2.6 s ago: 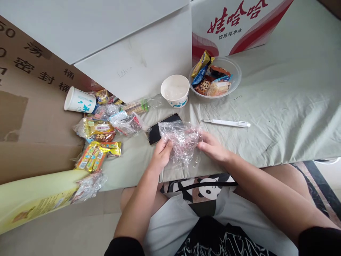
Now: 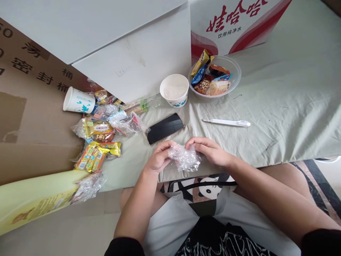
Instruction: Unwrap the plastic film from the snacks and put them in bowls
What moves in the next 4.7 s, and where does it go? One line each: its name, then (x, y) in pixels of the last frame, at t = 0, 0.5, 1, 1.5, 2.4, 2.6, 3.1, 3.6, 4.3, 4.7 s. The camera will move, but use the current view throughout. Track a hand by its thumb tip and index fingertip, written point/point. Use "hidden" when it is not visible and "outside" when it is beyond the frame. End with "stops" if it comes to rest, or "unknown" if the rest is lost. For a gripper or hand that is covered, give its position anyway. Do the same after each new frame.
clear plastic film: (184, 157) (184, 157) (184, 156) (176, 156) hidden hidden hidden hidden hidden hidden
clear plastic film: (128, 124) (128, 124) (128, 124) (128, 124) hidden hidden (136, 129) (137, 128) (185, 145) (170, 132)
dark snack packet with red ends: (126, 125) (126, 125) (126, 125) (126, 125) hidden hidden (132, 129) (138, 131) (183, 147) (169, 132)
left hand: (177, 150)/(177, 153) (172, 144)/(175, 151) (178, 149)/(177, 146) (167, 145)/(166, 149) (174, 102)/(178, 101) (167, 82)/(170, 81) (131, 137)/(129, 127) (147, 141)/(133, 137) (188, 154)/(182, 135) (152, 130)/(168, 132)
right hand: (190, 147)/(187, 152) (187, 147)/(186, 153) (187, 147)/(186, 151) (191, 144)/(188, 144) (196, 137)/(196, 141) (198, 139)/(196, 142) (192, 149)/(194, 152) (191, 147)/(189, 140) (190, 149)/(182, 147) (222, 123)/(218, 118)

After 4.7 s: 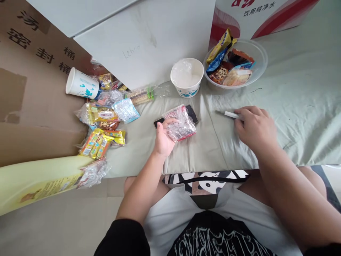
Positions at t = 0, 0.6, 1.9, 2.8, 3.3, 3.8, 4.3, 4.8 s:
clear plastic film: (179, 123) (175, 120) (193, 139) (177, 133) (180, 136) (182, 135) (188, 136) (190, 136)
dark snack packet with red ends: (180, 124) (176, 121) (194, 139) (189, 143) (189, 139) (190, 137) stops
white utility knife: (239, 116) (211, 126) (230, 111) stops
black smartphone: (176, 118) (168, 107) stops
left hand: (161, 120)/(176, 123) (176, 125)/(176, 119) (186, 137)/(183, 133) (164, 123)/(159, 120) (161, 121)/(157, 122) (164, 124)/(160, 120) (167, 126)/(166, 125) (168, 127)/(169, 128)
right hand: (236, 118)/(231, 112) (212, 131)/(205, 126) (216, 125)/(212, 119) (202, 142)/(199, 142) (205, 136)/(204, 139) (212, 139)/(205, 138) (219, 134)/(212, 138) (218, 133)/(211, 139)

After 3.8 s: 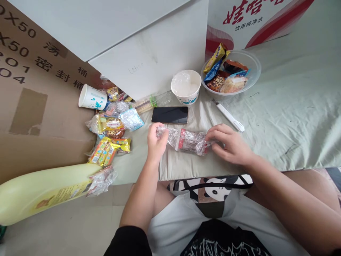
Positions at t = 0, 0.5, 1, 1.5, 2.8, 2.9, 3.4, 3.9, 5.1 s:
clear plastic film: (184, 140) (191, 141) (192, 141) (193, 142) (194, 143) (194, 143) (186, 148) (193, 157) (189, 158)
left hand: (166, 130)/(163, 127) (170, 132)/(169, 131) (171, 133)/(172, 134) (171, 133)/(173, 134) (175, 138)/(177, 142) (178, 144)/(179, 149) (170, 137)/(171, 139) (183, 145)/(183, 139) (183, 135)/(181, 137)
right hand: (214, 143)/(206, 143) (220, 138)/(214, 143) (219, 138)/(213, 143) (218, 138)/(211, 143) (212, 136)/(207, 139) (214, 134)/(208, 136) (208, 144)/(203, 145) (202, 150)/(195, 144) (200, 154)/(196, 141)

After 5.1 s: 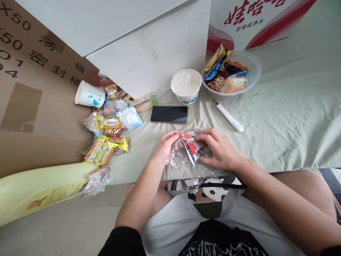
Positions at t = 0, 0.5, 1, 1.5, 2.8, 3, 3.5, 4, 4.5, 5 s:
clear plastic film: (188, 158) (188, 158) (190, 157) (194, 155) (188, 145) (188, 145) (190, 148) (190, 147) (187, 146) (172, 159)
dark snack packet with red ends: (192, 146) (193, 144) (200, 144) (199, 143) (258, 68) (274, 48) (230, 68) stops
left hand: (183, 134)/(181, 136) (183, 134)/(182, 135) (185, 134)/(184, 136) (189, 133)/(190, 137) (171, 126)/(164, 134) (172, 127)/(164, 134) (173, 129)/(166, 135) (172, 128)/(166, 135) (170, 127)/(163, 135) (153, 131)/(160, 149)
right hand: (199, 154)/(196, 141) (199, 156)/(196, 140) (204, 152)/(199, 136) (196, 150)/(194, 134) unknown

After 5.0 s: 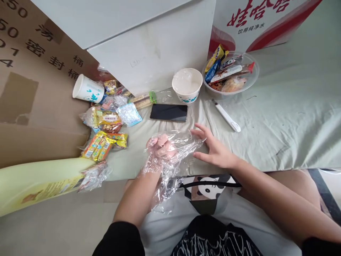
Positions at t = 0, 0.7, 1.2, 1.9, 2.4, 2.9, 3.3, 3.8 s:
clear plastic film: (170, 156) (193, 134) (185, 135) (187, 134) (189, 136) (188, 136) (188, 139) (189, 139)
left hand: (152, 128)/(158, 146) (180, 140)/(173, 118) (163, 120)/(168, 125) (154, 117)/(159, 122) (163, 123)/(161, 122) (156, 122)/(152, 123) (166, 125)/(161, 122) (166, 126)/(162, 122)
right hand: (191, 154)/(189, 128) (213, 121)/(220, 123) (205, 127)/(205, 121) (213, 119)/(216, 108) (220, 116)/(221, 114) (213, 121)/(212, 113) (213, 122)/(212, 120) (214, 122)/(212, 120)

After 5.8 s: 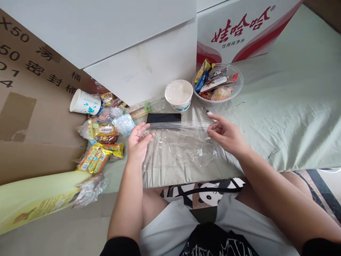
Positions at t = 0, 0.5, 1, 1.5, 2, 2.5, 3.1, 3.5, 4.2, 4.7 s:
clear plastic film: (180, 142) (179, 144) (181, 143) (194, 160) (181, 162) (183, 141) (182, 150) (187, 164) (184, 144) (185, 145)
left hand: (152, 135)/(144, 124) (149, 132)/(145, 131) (151, 133)/(151, 132) (154, 137)/(151, 142) (146, 133)/(162, 134) (177, 145)/(177, 139) (173, 148)/(172, 150) (173, 139)/(178, 152) (178, 144)/(176, 140) (166, 140)/(169, 145)
right hand: (206, 130)/(206, 117) (205, 134)/(202, 126) (214, 126)/(214, 127) (219, 131)/(206, 133) (189, 163)/(192, 163) (190, 145)/(195, 143) (196, 145)/(195, 152) (195, 143)/(197, 154) (192, 144)/(197, 145) (203, 137)/(200, 145)

